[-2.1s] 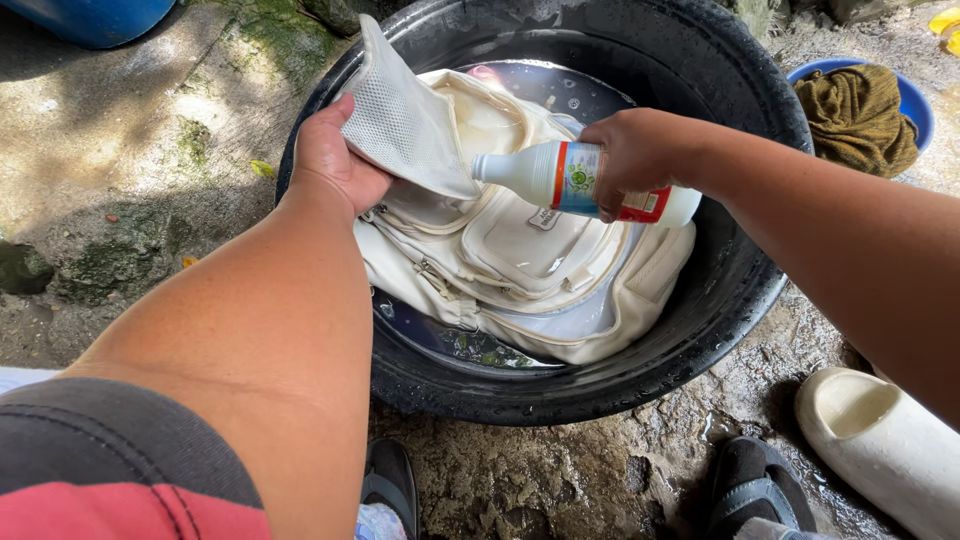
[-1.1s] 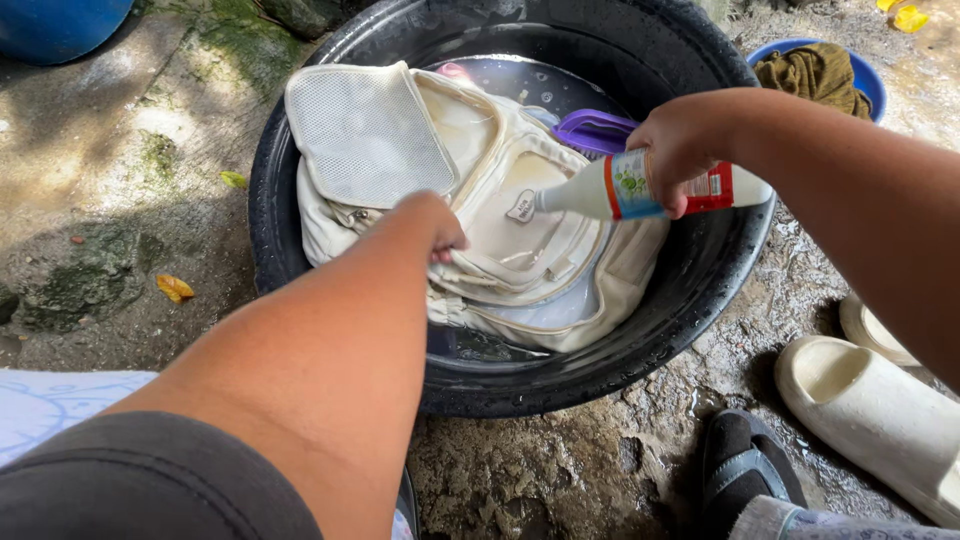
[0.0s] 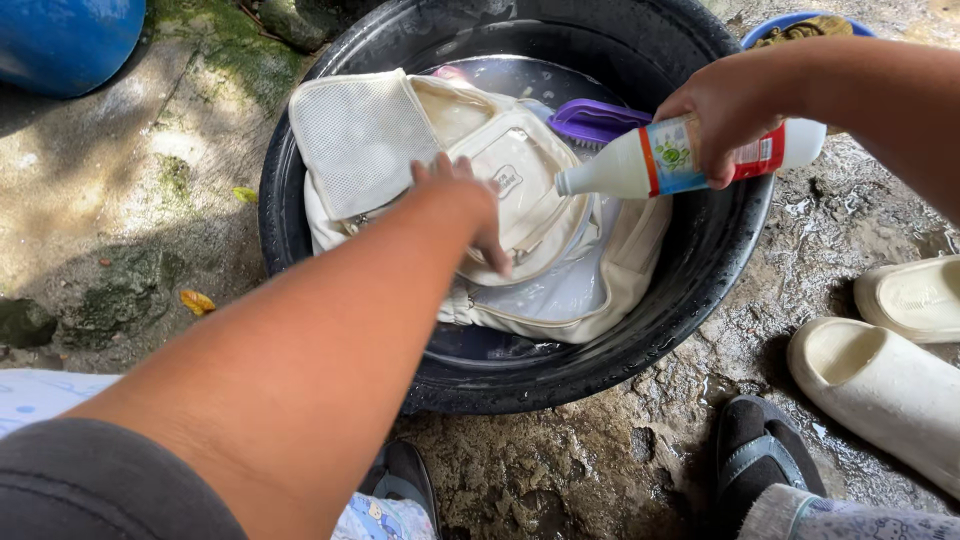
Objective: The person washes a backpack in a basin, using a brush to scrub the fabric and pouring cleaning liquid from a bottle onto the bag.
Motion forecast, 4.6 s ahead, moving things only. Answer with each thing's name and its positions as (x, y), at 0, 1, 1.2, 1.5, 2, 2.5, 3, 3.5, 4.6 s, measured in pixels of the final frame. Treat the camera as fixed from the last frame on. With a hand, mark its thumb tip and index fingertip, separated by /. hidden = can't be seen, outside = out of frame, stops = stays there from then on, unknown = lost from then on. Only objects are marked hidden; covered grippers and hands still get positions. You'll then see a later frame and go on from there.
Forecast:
white bottle with red and blue label: (690, 158) (648, 166) (649, 156) (676, 151) (670, 95) (654, 139) (661, 161) (664, 153) (616, 115)
left hand: (499, 266)/(489, 190) (465, 135)/(465, 123) (460, 131)/(451, 110) (449, 122)/(449, 115) (303, 46)/(323, 50) (414, 174)/(418, 250) (428, 182)/(442, 174) (410, 159)/(430, 145) (247, 103)/(279, 105)
right hand: (723, 186)/(664, 144) (667, 202)/(635, 153) (669, 192)/(639, 145) (702, 182)/(668, 136) (681, 141)/(652, 83) (681, 174)/(631, 118) (696, 188)/(637, 148) (693, 180)/(635, 133) (629, 156)/(604, 106)

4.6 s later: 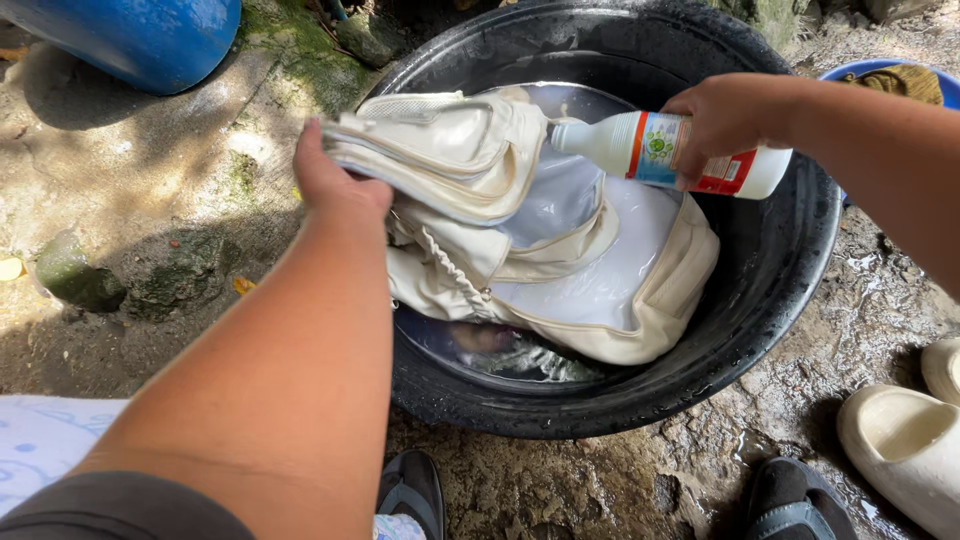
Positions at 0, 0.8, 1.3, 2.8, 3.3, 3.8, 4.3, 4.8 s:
cream-white backpack: (525, 225) (508, 229) (483, 220) (503, 268) (519, 270) (535, 239) (462, 184) (431, 217)
white bottle with red and blue label: (672, 152) (663, 139) (616, 167) (550, 206) (558, 202) (612, 154) (583, 89) (505, 128)
left hand: (321, 119)/(348, 122) (339, 231)/(320, 215) (265, 171)/(266, 167) (511, 155)/(515, 177) (533, 156)/(544, 169) (453, 79)/(464, 47) (316, 81)/(323, 15) (298, 123)/(309, 136)
right hand: (683, 193)/(660, 142) (669, 179)/(658, 129) (610, 193)/(606, 166) (564, 241)/(527, 220) (576, 239)/(529, 214) (620, 198)/(582, 158) (579, 123)/(557, 88) (505, 163)/(482, 131)

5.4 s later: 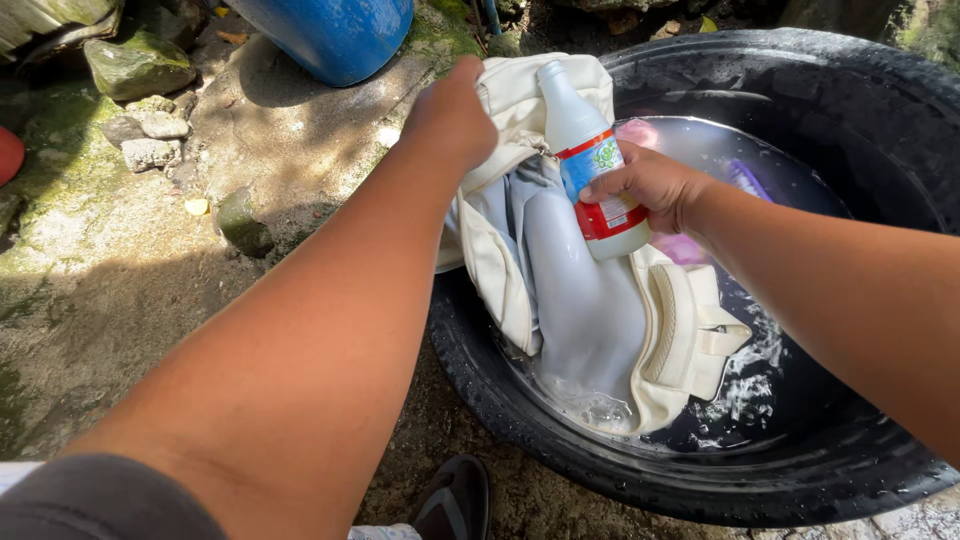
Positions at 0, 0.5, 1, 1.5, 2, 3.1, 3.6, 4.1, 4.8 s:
cream-white backpack: (555, 252) (554, 223) (501, 250) (507, 257) (518, 255) (480, 234) (489, 239) (489, 241) (472, 205)
white bottle with red and blue label: (593, 165) (630, 108) (572, 185) (604, 197) (614, 220) (528, 236) (521, 213) (536, 214) (507, 276)
left hand: (478, 121)/(478, 65) (446, 28)/(441, 40) (377, 198)/(344, 181) (497, 234)/(502, 222) (434, 219)/(441, 209) (395, 122)/(397, 124) (389, 179)/(392, 159) (414, 146)/(407, 107) (397, 89)/(392, 94)
right hand: (583, 197)/(575, 161) (620, 131)/(603, 97) (565, 231)/(549, 185) (604, 240)/(595, 195) (624, 251)/(606, 211) (508, 262)/(533, 231) (497, 236)/(523, 207) (508, 240)/(541, 213) (485, 303)/(515, 262)

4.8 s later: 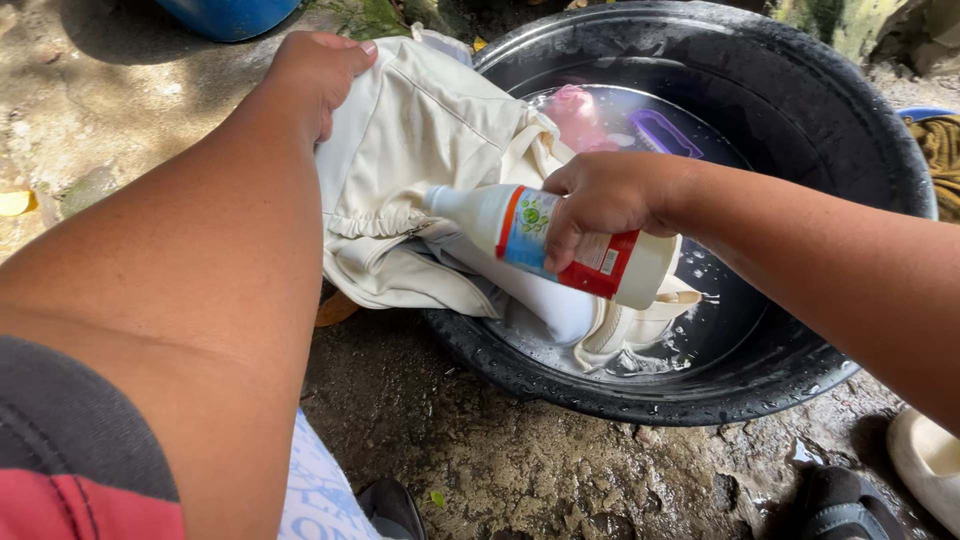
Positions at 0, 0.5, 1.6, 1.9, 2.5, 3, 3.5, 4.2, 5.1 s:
cream-white backpack: (458, 177) (470, 204) (488, 237) (481, 232) (494, 168) (512, 213) (504, 214) (503, 213) (495, 211)
white bottle with red and blue label: (555, 237) (596, 192) (613, 180) (617, 182) (670, 121) (662, 149) (651, 170) (604, 182) (578, 177)
left hand: (373, 48)/(359, 55) (339, 84)/(325, 74) (460, 270)/(436, 270) (412, 98)/(364, 92) outside (409, 192)/(430, 165) (458, 159)/(425, 153) (426, 167)/(437, 128) (381, 145)/(382, 121)
right hand: (549, 264)/(548, 224) (586, 218)/(588, 187) (601, 203)/(601, 175) (606, 204)/(606, 177) (659, 142)/(646, 117) (657, 168)/(640, 143) (643, 198)/(635, 170) (596, 212)/(598, 171) (568, 205)/(569, 167)

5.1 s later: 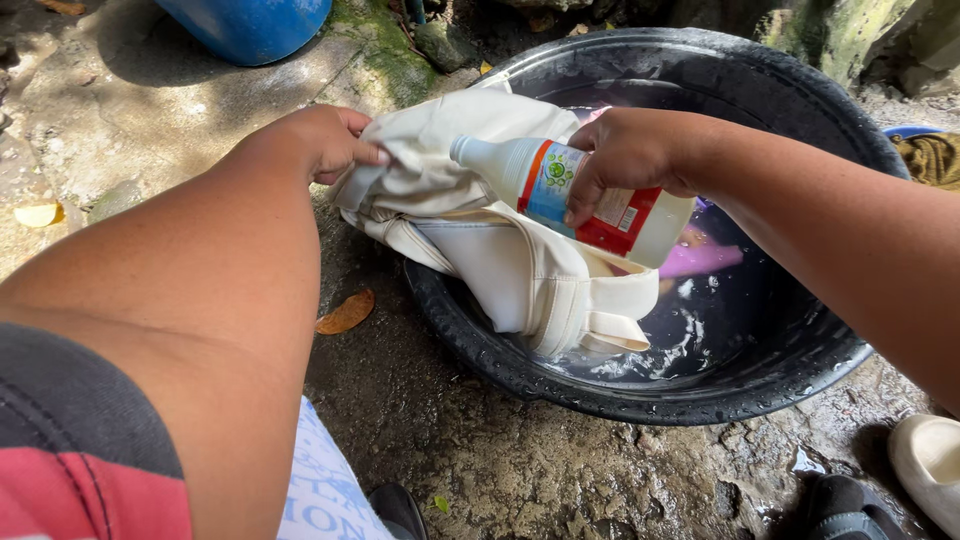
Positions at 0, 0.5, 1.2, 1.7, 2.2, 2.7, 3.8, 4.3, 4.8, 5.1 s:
cream-white backpack: (495, 225) (484, 219) (507, 212) (510, 208) (474, 173) (499, 214) (500, 230) (499, 196) (486, 155) (498, 220)
white bottle with red and blue label: (574, 192) (559, 161) (636, 178) (666, 175) (681, 122) (641, 187) (662, 193) (679, 175) (704, 97) (677, 175)
left hand: (386, 161)/(387, 138) (381, 144)/(386, 131) (429, 74)/(427, 36) (501, 99)/(496, 89) (427, 17)/(423, 15) (446, 179)/(395, 149) (501, 208)/(499, 184) (480, 52)/(468, 37) outside (404, 225)/(409, 191)
right hand: (565, 219)/(566, 183) (556, 197)/(553, 156) (638, 212)/(633, 178) (658, 211)/(651, 175) (670, 152)/(667, 119) (635, 219)/(627, 188) (656, 214)/(655, 195) (671, 199)/(665, 174) (696, 128)/(681, 94) (678, 203)/(662, 172)

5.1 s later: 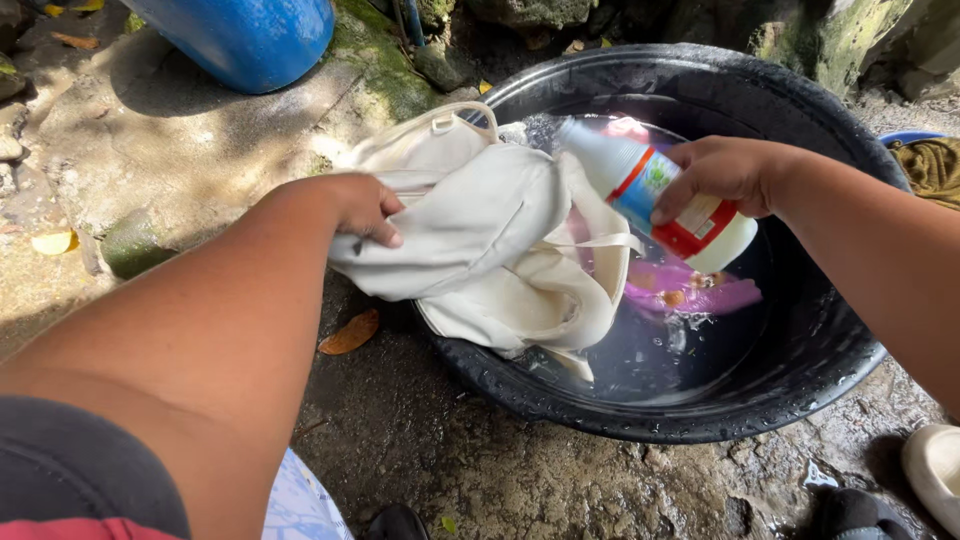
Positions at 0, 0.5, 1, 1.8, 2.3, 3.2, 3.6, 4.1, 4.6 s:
cream-white backpack: (487, 240) (491, 245) (489, 245) (478, 247) (483, 245) (471, 246) stops
white bottle with red and blue label: (657, 192) (667, 213) (664, 213) (632, 204) (616, 186) (601, 179) (593, 185) (571, 194) (577, 192)
left hand: (395, 248)/(401, 214) (460, 226)/(454, 214) (471, 257)/(440, 240) (453, 180)/(429, 195) (389, 180)/(386, 175) (381, 199)/(378, 185) (351, 219)/(316, 204) (338, 184)/(329, 165) (353, 173)/(351, 146)
right hand: (658, 219)/(644, 190) (658, 234)/(656, 217) (658, 238)/(651, 217) (629, 224)/(624, 201) (608, 208)/(603, 182) (596, 204)/(591, 177) (584, 210)/(579, 189) (563, 224)/(558, 190) (560, 219)/(553, 188)

